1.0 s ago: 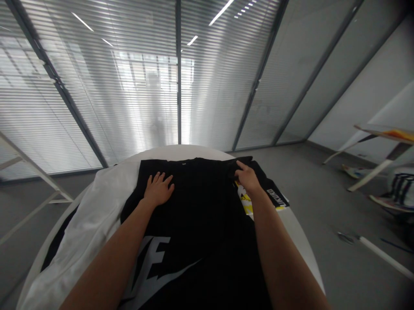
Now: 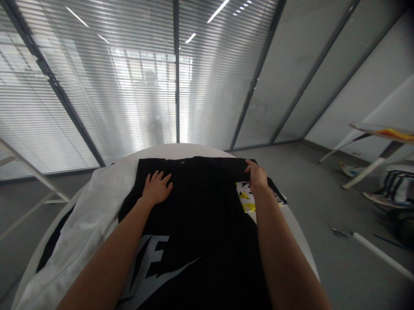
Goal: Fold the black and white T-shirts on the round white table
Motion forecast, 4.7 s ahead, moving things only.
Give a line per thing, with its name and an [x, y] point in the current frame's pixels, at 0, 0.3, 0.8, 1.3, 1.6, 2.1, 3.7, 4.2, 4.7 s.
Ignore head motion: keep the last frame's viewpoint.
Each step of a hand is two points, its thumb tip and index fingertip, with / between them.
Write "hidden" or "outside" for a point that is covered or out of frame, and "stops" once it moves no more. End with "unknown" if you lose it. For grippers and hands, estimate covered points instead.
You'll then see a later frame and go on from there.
black T-shirt with grey Nike logo: [191, 228] [191, 228] [188, 228] [187, 228] [187, 227] [187, 228] [184, 230] [181, 231] [173, 232]
right hand: [246, 167]/[244, 159] [242, 170]/[243, 158] [214, 180]/[201, 168] [201, 182]/[203, 174] [204, 175]/[205, 168] [219, 174]/[218, 170] [195, 185]/[183, 174] [194, 196]/[195, 189] [192, 204]/[193, 203]

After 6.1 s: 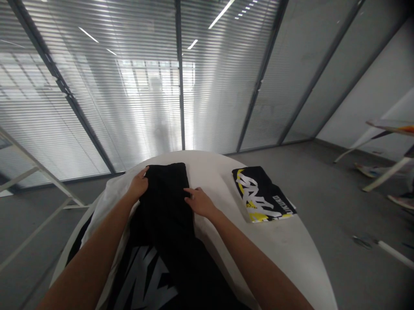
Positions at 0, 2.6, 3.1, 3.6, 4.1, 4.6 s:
black T-shirt with grey Nike logo: [171, 241] [195, 243] [195, 246] [198, 235] [205, 228] [204, 238]
left hand: [147, 179]/[149, 167] [183, 217]/[178, 220] [175, 213]/[177, 217] unknown
right hand: [187, 198]/[185, 190] [210, 220]/[211, 208] [213, 225]/[207, 207] [224, 206]/[219, 201] [229, 203]/[229, 197] [227, 224]/[226, 202]

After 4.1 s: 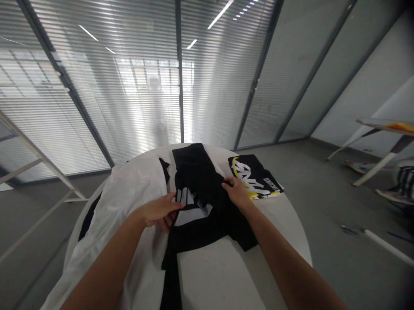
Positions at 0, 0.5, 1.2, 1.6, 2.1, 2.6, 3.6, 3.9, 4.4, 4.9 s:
black T-shirt with grey Nike logo: [202, 203] [201, 211] [203, 204] [203, 208] [204, 212] [204, 217] [209, 208] [211, 210] [206, 223] [202, 219]
left hand: [186, 206]/[182, 198] [181, 211]/[177, 193] [178, 208]/[185, 205] [174, 225]/[184, 229] [173, 229]/[183, 232] [181, 203]/[185, 200] [230, 265]/[236, 252] [234, 275]/[241, 267] [188, 188]/[189, 182] [175, 203]/[181, 193]
right hand: [224, 184]/[225, 179] [222, 200]/[222, 183] [223, 191]/[225, 180] [210, 215]/[213, 207] [231, 239]/[215, 206] [232, 237]/[219, 201] [241, 180]/[237, 175] [250, 176]/[245, 172] [216, 223]/[214, 206] [197, 288]/[172, 263]

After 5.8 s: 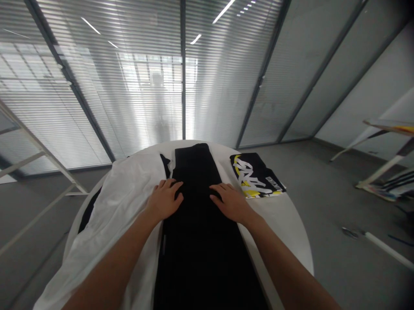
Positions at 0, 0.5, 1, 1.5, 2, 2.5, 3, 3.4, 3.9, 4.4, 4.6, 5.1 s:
black T-shirt with grey Nike logo: [199, 224] [201, 228] [203, 233] [204, 236] [205, 239] [205, 239] [205, 240] [203, 240] [203, 242] [205, 242] stops
left hand: [181, 194]/[182, 186] [187, 199]/[188, 199] [185, 198]/[187, 188] [179, 190]/[176, 182] [178, 188]/[180, 183] [179, 184]/[178, 185] [180, 187]/[173, 191] [181, 182]/[180, 176] [172, 174]/[182, 183] [176, 188]/[174, 191] [179, 189]/[175, 192] [181, 190]/[179, 188]
right hand: [213, 197]/[210, 190] [215, 211]/[211, 200] [208, 202]/[205, 193] [209, 196]/[208, 186] [211, 193]/[209, 186] [213, 195]/[212, 185] [217, 188]/[215, 180] [219, 189]/[216, 181] [213, 190]/[214, 184] [223, 184]/[220, 185] [217, 184]/[218, 187] [219, 184]/[218, 183]

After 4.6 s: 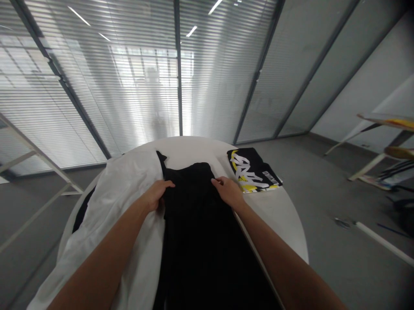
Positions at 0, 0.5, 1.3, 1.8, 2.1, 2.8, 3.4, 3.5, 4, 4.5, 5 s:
left hand: [175, 186]/[171, 189] [178, 186]/[175, 185] [173, 182]/[172, 174] [171, 182]/[172, 180] [171, 183]/[174, 181] [170, 185]/[172, 190] [174, 183]/[167, 180] [174, 183]/[170, 181] [172, 182]/[172, 177] [179, 185]/[179, 174] [184, 191]/[182, 179]
right hand: [214, 180]/[215, 182] [216, 179]/[215, 179] [219, 181]/[222, 175] [224, 180]/[224, 167] [219, 184]/[213, 171] [231, 178]/[231, 174] [215, 185]/[217, 179] [216, 183]/[216, 176] [220, 180]/[217, 177] [205, 188]/[204, 178] [203, 193]/[202, 181]

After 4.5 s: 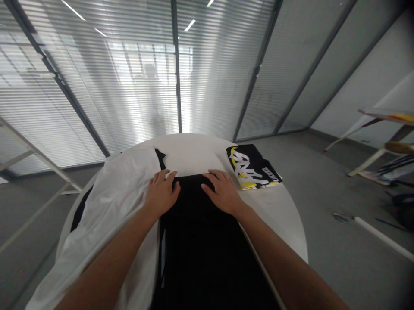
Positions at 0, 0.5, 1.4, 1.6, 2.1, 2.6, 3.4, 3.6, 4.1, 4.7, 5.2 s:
black T-shirt with grey Nike logo: [203, 239] [203, 240] [203, 238] [203, 237] [204, 237] [203, 236] [201, 232] [201, 230] [201, 224] [201, 222] [203, 227]
left hand: [178, 183]/[177, 172] [183, 189]/[181, 177] [173, 177]/[170, 170] [174, 179]/[169, 174] [176, 185]/[173, 181] [177, 182]/[172, 178] [171, 175]/[168, 171] [171, 174]/[167, 169] [166, 169]/[162, 165] [163, 182]/[168, 170] [161, 188]/[173, 187]
right hand: [204, 186]/[202, 175] [202, 191]/[201, 178] [218, 181]/[216, 171] [217, 178]/[216, 170] [220, 180]/[219, 173] [222, 180]/[222, 173] [217, 179]/[217, 175] [217, 176]/[218, 175] [220, 169]/[220, 168] [223, 175]/[219, 172] [227, 179]/[224, 180]

